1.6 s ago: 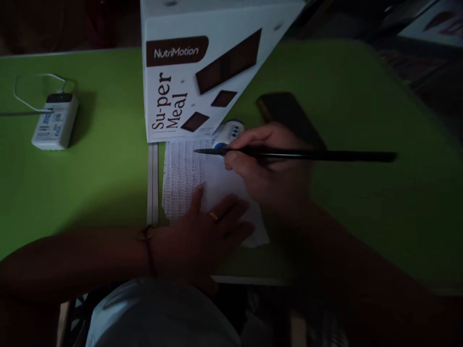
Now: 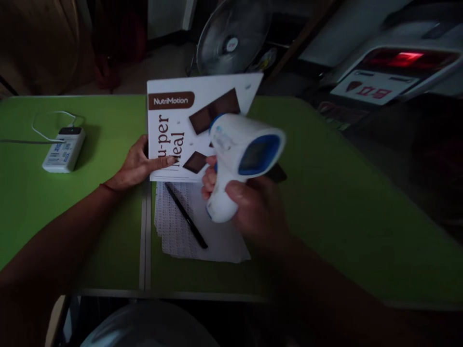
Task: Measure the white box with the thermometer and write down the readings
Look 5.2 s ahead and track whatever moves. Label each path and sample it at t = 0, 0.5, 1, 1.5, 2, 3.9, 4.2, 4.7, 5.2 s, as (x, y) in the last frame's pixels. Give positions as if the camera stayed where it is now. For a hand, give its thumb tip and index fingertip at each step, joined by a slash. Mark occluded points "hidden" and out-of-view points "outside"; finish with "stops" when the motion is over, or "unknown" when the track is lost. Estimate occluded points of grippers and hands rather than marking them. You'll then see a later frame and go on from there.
white Super Meal box: (195, 127) (199, 130) (200, 129) (202, 129) (201, 125) (176, 119) stops
black pen: (186, 216) (186, 216) (186, 216) (186, 216) (186, 216) hidden (228, 191) (227, 189) (224, 190)
left hand: (177, 161)/(165, 145) (183, 168)/(173, 148) (181, 168)/(170, 147) (180, 169)/(169, 146) (177, 166)/(165, 142) (223, 264)/(228, 232) (215, 305)/(216, 215) (214, 299)/(216, 216) (211, 296)/(213, 215)

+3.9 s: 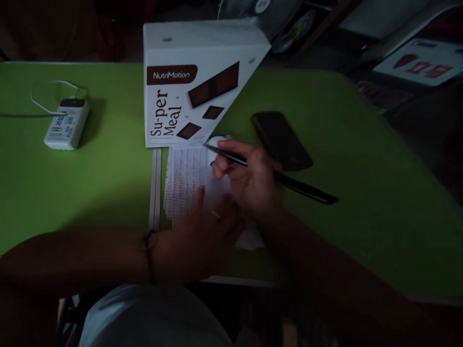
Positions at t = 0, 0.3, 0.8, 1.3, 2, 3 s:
left hand: (232, 248)/(239, 216) (219, 285)/(228, 199) (218, 280)/(227, 200) stops

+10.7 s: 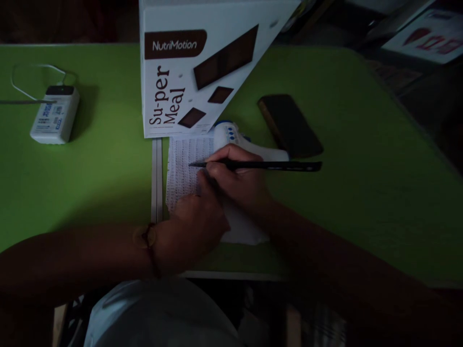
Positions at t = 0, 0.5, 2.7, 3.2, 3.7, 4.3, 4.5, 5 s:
white Super Meal box: (202, 61) (202, 61) (194, 60) (211, 71) (220, 73) (223, 74) stops
white and blue infrared thermometer: (242, 141) (242, 141) (232, 145) (299, 124) (249, 125) (247, 127) (244, 128) (243, 129)
black pen: (254, 165) (257, 165) (219, 197) stops
left hand: (225, 218)/(211, 190) (218, 214)/(214, 188) (182, 106)/(158, 64) (186, 107)/(171, 90) (197, 112)/(177, 102) (201, 113)/(181, 104) (200, 115)/(179, 106) (198, 115)/(176, 103)
right hand: (209, 165)/(209, 170) (211, 165)/(210, 169) (237, 161)/(233, 147) (249, 160)/(243, 144) (212, 156)/(213, 142) (212, 154)/(211, 151) (212, 154)/(211, 146) (209, 156)/(207, 144)

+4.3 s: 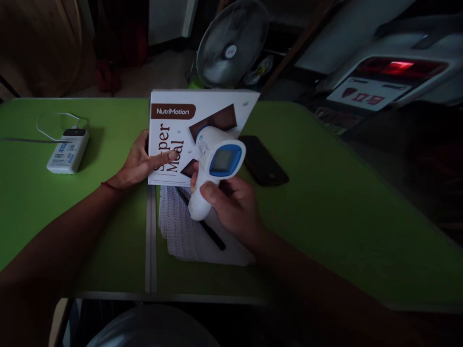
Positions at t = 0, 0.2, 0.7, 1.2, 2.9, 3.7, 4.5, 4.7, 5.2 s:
white Super Meal box: (195, 133) (196, 133) (197, 133) (197, 132) (181, 120) stops
white and blue infrared thermometer: (213, 168) (212, 168) (211, 168) (212, 168) (223, 174) stops
black pen: (201, 221) (201, 221) (201, 221) (201, 221) (252, 171) (248, 187) (236, 190) stops
left hand: (183, 156)/(171, 147) (183, 157)/(170, 148) (181, 157)/(167, 146) (180, 159)/(169, 148) (223, 268)/(239, 241) (212, 283)/(237, 248) (206, 284)/(238, 251) stops
right hand: (193, 185)/(194, 182) (193, 185)/(194, 178) (191, 186)/(190, 177) (191, 187)/(191, 177) (227, 170)/(236, 147) (204, 186)/(207, 187) (199, 188)/(198, 190) stops

